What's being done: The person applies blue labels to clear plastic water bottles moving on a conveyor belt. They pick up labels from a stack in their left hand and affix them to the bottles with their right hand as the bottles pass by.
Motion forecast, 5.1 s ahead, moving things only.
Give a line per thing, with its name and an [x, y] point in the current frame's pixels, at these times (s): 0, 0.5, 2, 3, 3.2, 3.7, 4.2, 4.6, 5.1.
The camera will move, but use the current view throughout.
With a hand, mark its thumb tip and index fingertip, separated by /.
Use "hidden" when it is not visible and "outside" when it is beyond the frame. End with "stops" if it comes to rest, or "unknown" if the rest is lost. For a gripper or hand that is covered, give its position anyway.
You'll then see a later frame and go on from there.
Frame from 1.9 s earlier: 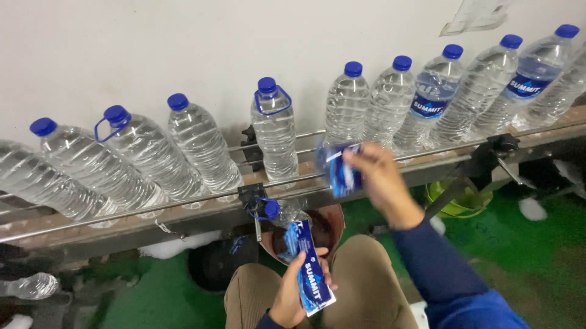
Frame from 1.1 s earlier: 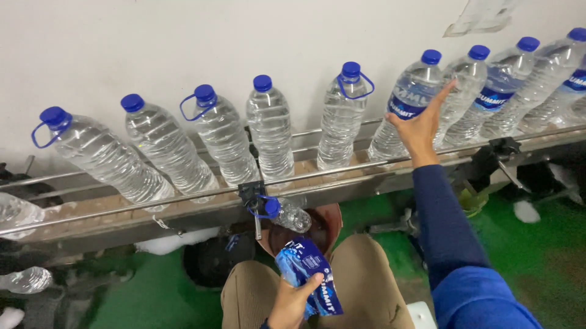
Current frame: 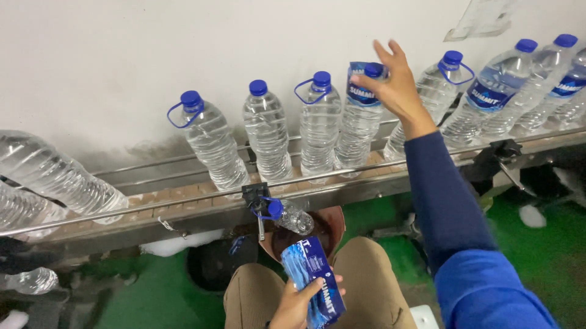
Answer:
stack of blue Summit labels: [313, 279] [307, 269] [317, 260] [292, 274] [290, 275] [237, 268] [277, 290] [284, 281] [252, 272]
blue Summit sleeve label: [365, 85] [403, 93] [530, 93] hidden hidden hidden hidden hidden hidden
blue Summit sleeve label: hidden hidden [396, 175] [284, 94] [294, 108] [313, 126] stops
blue Summit sleeve label: hidden hidden hidden hidden hidden [243, 268] [219, 101] [251, 107] [295, 138]
left hand: [324, 275]/[328, 268] [319, 270]/[302, 253] [318, 251]/[335, 243] [303, 275]/[294, 265] [300, 273]/[290, 261] [262, 259]/[244, 249] [283, 284]/[298, 271] [291, 278]/[285, 268] [273, 267]/[258, 256]
right hand: [348, 85]/[375, 42] [379, 107]/[455, 66] [372, 160]/[363, 169] [289, 112]/[313, 52] [292, 125]/[344, 65] [262, 275]/[259, 261] [225, 95]/[236, 85] [260, 119]/[306, 63] [265, 245]/[273, 199]

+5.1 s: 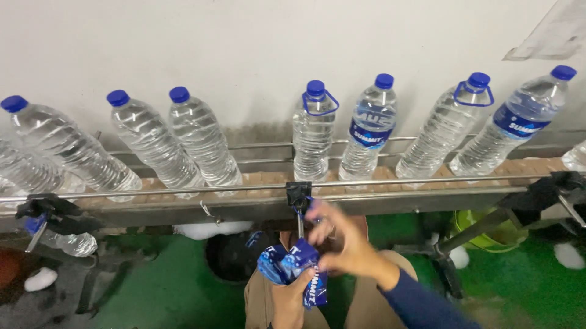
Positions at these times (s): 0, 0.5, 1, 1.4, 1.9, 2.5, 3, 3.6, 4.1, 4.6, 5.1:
stack of blue Summit labels: [289, 269] [301, 288] [297, 285] [280, 279] [256, 274] [334, 283] [329, 274] [339, 271] [345, 275] [328, 270] [336, 272]
blue Summit sleeve label: hidden [261, 108] [273, 109] outside stops
blue Summit sleeve label: hidden hidden hidden hidden [282, 279] [370, 99] [422, 129] outside stops
blue Summit sleeve label: hidden hidden hidden hidden hidden hidden hidden [440, 115] [445, 94] [545, 125] [545, 125]
left hand: [312, 266]/[295, 253] [300, 277]/[316, 269] [304, 280]/[294, 268] [297, 271]/[280, 257] [282, 258]/[268, 248] [340, 280]/[350, 270] [340, 269]/[322, 253] [342, 263]/[359, 259] [355, 273]/[340, 254] [345, 261]/[321, 239] [339, 267]/[354, 257]
right hand: [318, 244]/[327, 199] [256, 110]/[257, 106] [267, 124]/[311, 68] [288, 201]/[328, 149] [300, 271]/[294, 250] [350, 94]/[367, 64] [378, 141]/[451, 112] [393, 121]/[396, 127] [407, 111]/[474, 61] [380, 209]/[417, 171] [387, 105]/[390, 105]

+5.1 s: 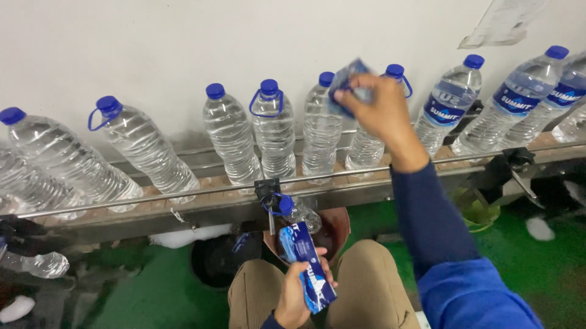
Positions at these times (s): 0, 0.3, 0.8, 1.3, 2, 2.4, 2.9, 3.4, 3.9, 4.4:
stack of blue Summit labels: [307, 266] [316, 276] [309, 269] [282, 258] [314, 276] [312, 275] [267, 259] [314, 283] [307, 277] [261, 262]
blue Summit sleeve label: [349, 89] [340, 90] [386, 119] [490, 101] [490, 101] [490, 101] [490, 101] [490, 101] hidden hidden
blue Summit sleeve label: hidden hidden hidden [324, 230] [391, 84] [417, 109] [455, 104] stops
blue Summit sleeve label: hidden hidden hidden hidden hidden hidden [303, 245] [338, 86] [382, 113] [501, 101]
left hand: [309, 260]/[324, 250] [324, 270]/[326, 261] [320, 263]/[304, 249] [298, 252]/[296, 245] [323, 271]/[325, 264] [323, 267]/[311, 257] [289, 255]/[288, 253] [322, 279]/[331, 270] [319, 272]/[306, 257] [285, 257]/[271, 246]
right hand: [336, 99]/[339, 99] [328, 99]/[342, 59] [361, 133]/[426, 98] [341, 235]/[334, 242] [380, 86]/[418, 46] [391, 121]/[455, 96] [319, 258]/[316, 256] [328, 92]/[344, 55] [365, 126]/[428, 96] [309, 267]/[304, 260]

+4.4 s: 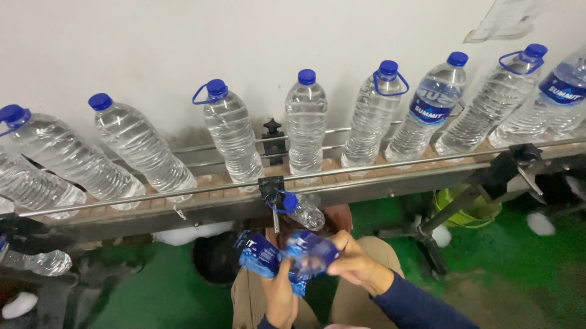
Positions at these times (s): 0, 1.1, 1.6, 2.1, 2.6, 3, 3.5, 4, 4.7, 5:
stack of blue Summit labels: [266, 260] [306, 272] [269, 264] [309, 283] [302, 279] [251, 268] [301, 281] [298, 280] [228, 285] [222, 299]
blue Summit sleeve label: [311, 251] [396, 117] [480, 107] [480, 107] [480, 107] [480, 107] [480, 107] hidden hidden hidden
blue Summit sleeve label: hidden hidden [302, 251] [306, 95] [351, 121] [382, 117] [382, 117] [382, 117] [382, 117] hidden
blue Summit sleeve label: hidden hidden hidden hidden hidden [279, 263] [288, 89] [331, 109] [355, 121] [355, 121]
blue Summit sleeve label: hidden hidden hidden hidden hidden hidden hidden hidden [239, 262] [235, 282]
left hand: [291, 256]/[276, 245] [316, 266]/[304, 253] [286, 258]/[282, 253] [316, 278]/[325, 269] [314, 272]/[304, 263] [280, 260]/[268, 253] [305, 277]/[316, 269] [310, 276]/[301, 265] [255, 272]/[240, 262] [245, 278]/[224, 268]
right hand: [316, 267]/[311, 260] [377, 128]/[437, 97] [321, 249]/[319, 249] [299, 98]/[312, 57] [339, 131]/[390, 102] [295, 269]/[292, 263] [279, 85]/[290, 69] [316, 120]/[375, 72] [266, 290]/[249, 261] [250, 282]/[236, 268]

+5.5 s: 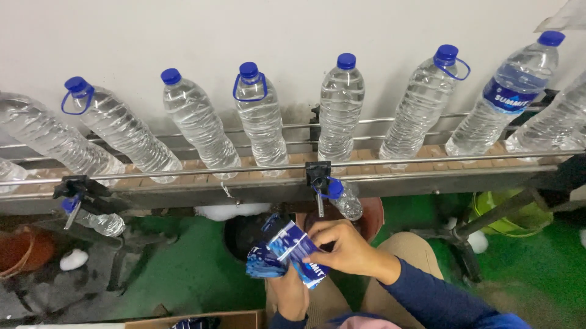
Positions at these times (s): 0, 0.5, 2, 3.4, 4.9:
stack of blue Summit labels: [273, 262] [342, 265] [334, 260] [310, 251] [329, 262]
blue Summit sleeve label: [293, 244] [414, 56] [532, 92] [532, 92] hidden
blue Summit sleeve label: hidden hidden [412, 69] [488, 92] [488, 92]
blue Summit sleeve label: hidden hidden hidden [347, 142] [452, 93]
left hand: [293, 254]/[273, 244] [345, 263]/[359, 255] [332, 249]/[351, 244] [309, 244]/[323, 236] [339, 257]/[323, 240]
right hand: [306, 265]/[311, 261] [395, 56]/[414, 53] [383, 85]/[389, 91] [337, 139]/[342, 142] [423, 103]/[509, 59]

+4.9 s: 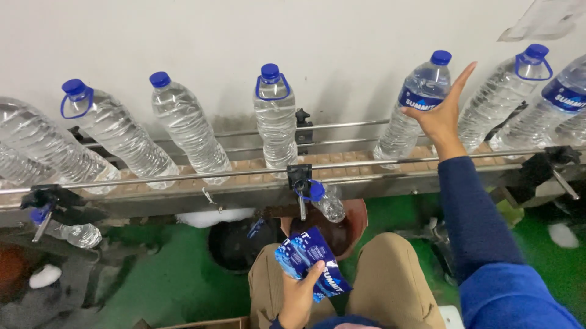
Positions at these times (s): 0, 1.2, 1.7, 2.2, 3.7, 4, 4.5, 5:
stack of blue Summit labels: [312, 263] [301, 274] [302, 265] [310, 269] [311, 267] [263, 259] [290, 275] [307, 261]
blue Summit sleeve label: [421, 97] [525, 94] [525, 94] [525, 94] hidden hidden hidden hidden
blue Summit sleeve label: hidden [269, 83] [329, 94] [369, 108] [510, 86] [510, 86] [510, 86] hidden
blue Summit sleeve label: hidden hidden hidden hidden [346, 103] [401, 104] stops
blue Summit sleeve label: hidden hidden hidden hidden hidden [290, 253] [258, 57] [278, 83]
left hand: [321, 258]/[306, 242] [307, 267]/[309, 256] [311, 260]/[300, 252] [317, 260]/[307, 253] [314, 256]/[308, 253] [284, 245]/[267, 242] [284, 259]/[307, 259] [305, 258]/[308, 243]
right hand: [399, 107]/[475, 65] [258, 86]/[268, 49] [312, 106]/[370, 59] [345, 123]/[406, 86] [323, 128]/[383, 83] [291, 258]/[289, 239] [246, 79]/[250, 75] [266, 101]/[304, 45]

